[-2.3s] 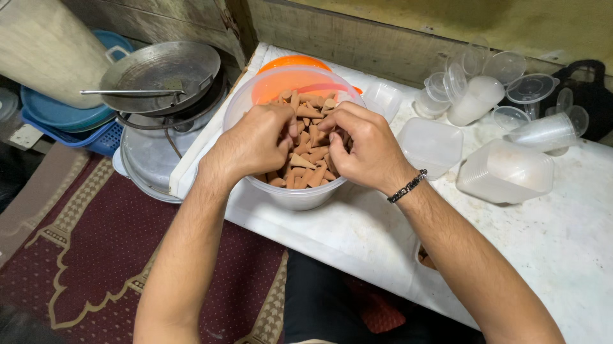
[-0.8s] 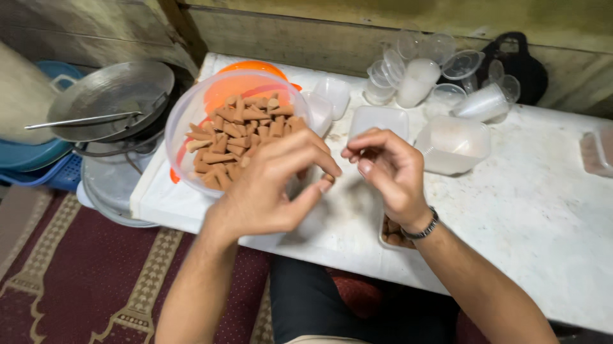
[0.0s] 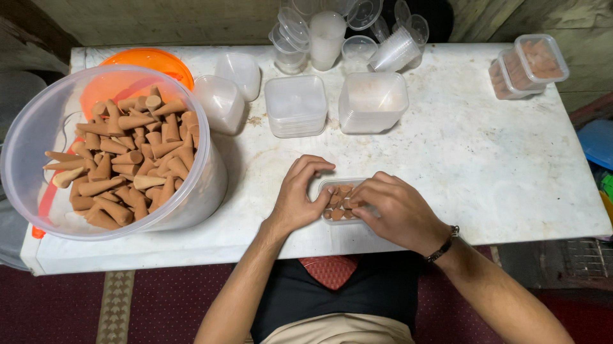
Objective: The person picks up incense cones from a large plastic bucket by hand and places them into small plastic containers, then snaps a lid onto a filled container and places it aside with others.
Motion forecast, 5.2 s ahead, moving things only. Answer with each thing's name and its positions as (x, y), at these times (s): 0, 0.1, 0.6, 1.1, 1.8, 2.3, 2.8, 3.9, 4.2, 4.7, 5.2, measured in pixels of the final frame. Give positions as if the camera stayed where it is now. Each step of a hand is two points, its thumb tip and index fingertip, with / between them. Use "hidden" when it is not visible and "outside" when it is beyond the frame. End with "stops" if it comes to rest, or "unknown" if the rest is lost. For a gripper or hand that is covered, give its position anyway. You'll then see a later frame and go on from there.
brown incense cone: hidden hidden hidden hidden hidden hidden hidden (350, 196) (376, 185) (348, 214) (345, 215)
left hand: (330, 187)/(333, 168) (330, 190)/(332, 171) (331, 191)/(334, 172) (331, 190)/(334, 171) (273, 206)/(269, 186) (36, 174)/(43, 156) (122, 181)/(117, 162) (347, 187)/(351, 188) (354, 189)/(357, 176) (332, 199)/(335, 171) (332, 200)/(336, 171)
right hand: (356, 210)/(355, 206) (352, 209)/(353, 207) (349, 211)/(352, 212) (352, 209)/(357, 211) (300, 177)/(300, 172) (137, 157)/(123, 153) (145, 155)/(117, 145) (355, 210)/(350, 186) (387, 194)/(385, 175) (355, 220)/(350, 217) (352, 221)/(350, 222)

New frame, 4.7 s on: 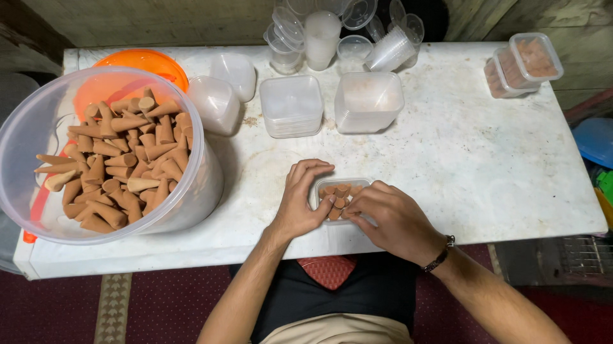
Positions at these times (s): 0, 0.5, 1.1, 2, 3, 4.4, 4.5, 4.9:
brown incense cone: hidden hidden hidden hidden hidden (179, 132) (240, 157) (372, 185)
left hand: (331, 198)/(333, 169) (331, 199)/(335, 170) (332, 198)/(335, 170) (332, 197)/(336, 170) (181, 184)/(175, 155) (172, 148)/(164, 132) (231, 165)/(233, 153) (375, 199)/(378, 183)
right hand: (354, 219)/(349, 216) (351, 219)/(350, 221) (361, 217)/(355, 218) (364, 221)/(351, 219) (232, 151)/(214, 159) (253, 135)/(238, 136) (294, 150)/(289, 143) (389, 189)/(380, 177)

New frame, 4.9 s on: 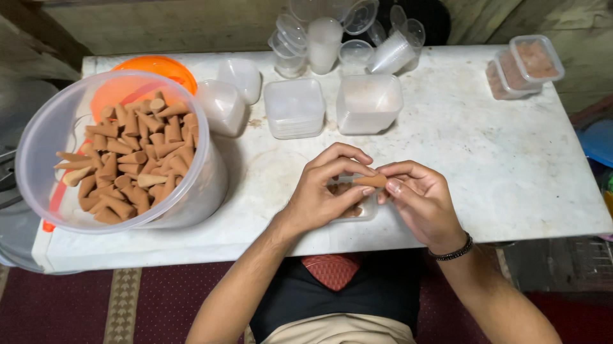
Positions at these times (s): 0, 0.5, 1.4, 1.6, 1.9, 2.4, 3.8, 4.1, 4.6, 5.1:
brown incense cone: (371, 181) (362, 186) (350, 190) (351, 190) (354, 191) hidden hidden hidden hidden hidden
brown incense cone: hidden hidden hidden hidden hidden hidden hidden (118, 133) (339, 182) (355, 197)
left hand: (373, 192)/(375, 177) (332, 173)/(336, 158) (330, 182)/(333, 166) (329, 182)/(333, 167) (330, 182)/(334, 168) (324, 180)/(327, 166) (137, 162)/(137, 153) (135, 147)/(126, 117) (336, 180)/(330, 147) (330, 178)/(333, 164)
right hand: (388, 185)/(380, 174) (368, 189)/(363, 182) (354, 194)/(358, 196) (356, 194)/(359, 195) (360, 192)/(361, 192) (362, 186)/(360, 181) (141, 137)/(118, 135) (166, 116)/(147, 103) (346, 182)/(346, 179) (362, 202)/(363, 201)

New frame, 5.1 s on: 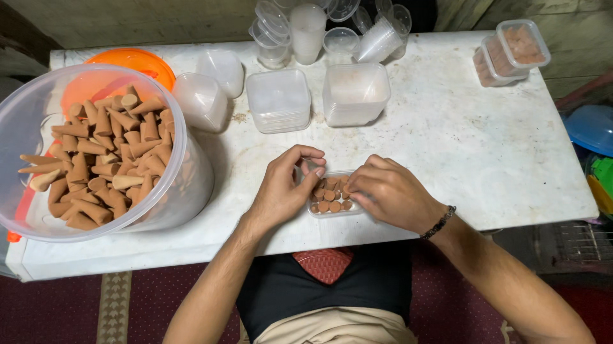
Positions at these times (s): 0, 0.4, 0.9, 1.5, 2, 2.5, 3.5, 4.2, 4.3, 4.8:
left hand: (320, 171)/(322, 156) (323, 179)/(332, 181) (334, 194)/(334, 200) (335, 194)/(334, 199) (332, 197)/(334, 203) (327, 192)/(331, 198) (284, 210)/(297, 199) (84, 131)/(92, 125) (103, 125)/(94, 126) (97, 131)/(86, 115)
right hand: (353, 195)/(354, 194) (350, 199)/(352, 200) (361, 195)/(363, 191) (353, 193)/(358, 192) (358, 202)/(355, 195) (354, 205)/(353, 195) (351, 197)/(363, 190) (245, 197)/(246, 182) (195, 178)/(195, 165) (144, 145)/(122, 138)

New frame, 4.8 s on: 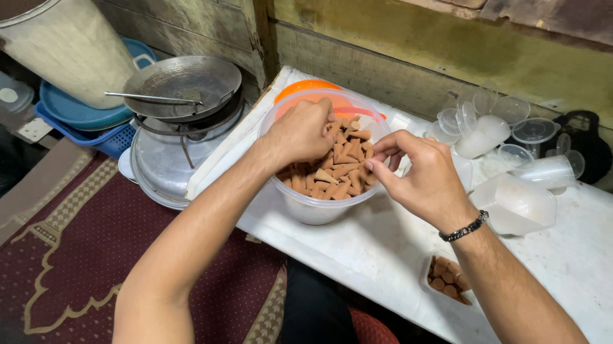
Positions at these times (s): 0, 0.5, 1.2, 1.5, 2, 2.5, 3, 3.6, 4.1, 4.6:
brown incense cone: hidden (485, 228) (481, 299) (469, 295) (469, 295) (472, 295) hidden hidden hidden hidden
left hand: (330, 135)/(327, 122) (487, 237)/(496, 226) (460, 269)/(472, 260) (461, 273)/(471, 265) (466, 293)/(464, 290) (463, 296)/(459, 293) (462, 293)/(460, 289) (382, 168)/(384, 165) (319, 128)/(328, 125) (319, 126)/(320, 124)
right hand: (376, 164)/(373, 153) (492, 247)/(495, 223) (495, 309)/(491, 303) (475, 305)/(473, 301) (477, 308)/(472, 310) (478, 305)/(475, 302) (489, 303)/(487, 295) (421, 215)/(425, 212) (362, 148)/(354, 144) (383, 153)/(379, 147)

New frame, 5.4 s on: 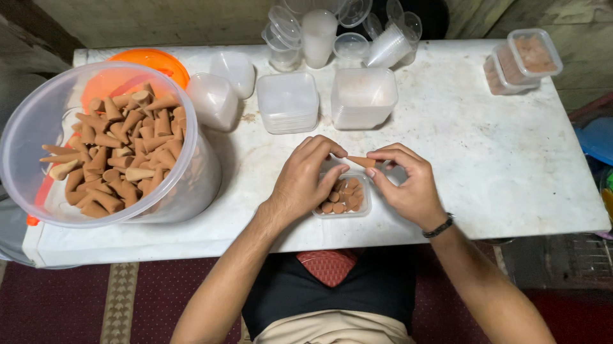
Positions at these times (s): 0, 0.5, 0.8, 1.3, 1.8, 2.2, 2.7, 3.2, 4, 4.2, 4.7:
brown incense cone: (361, 161) (372, 162) (368, 167) (364, 168) (362, 167) (363, 168) (364, 167) (363, 168) (377, 171) (370, 185) (360, 187)
left hand: (346, 166)/(343, 157) (361, 219)/(356, 205) (359, 219)/(353, 213) (361, 213)/(349, 211) (361, 214)/(354, 209) (358, 205)/(350, 209) (356, 206)/(355, 203) stops
right hand: (369, 168)/(367, 156) (375, 170)/(378, 160) (372, 173)/(374, 163) (369, 175)/(370, 163) (368, 175)/(370, 163) (369, 175)/(371, 163) (368, 175)/(370, 163) (369, 175)/(371, 163) (384, 174)/(383, 160) (380, 192)/(376, 182) (368, 190)/(367, 190)

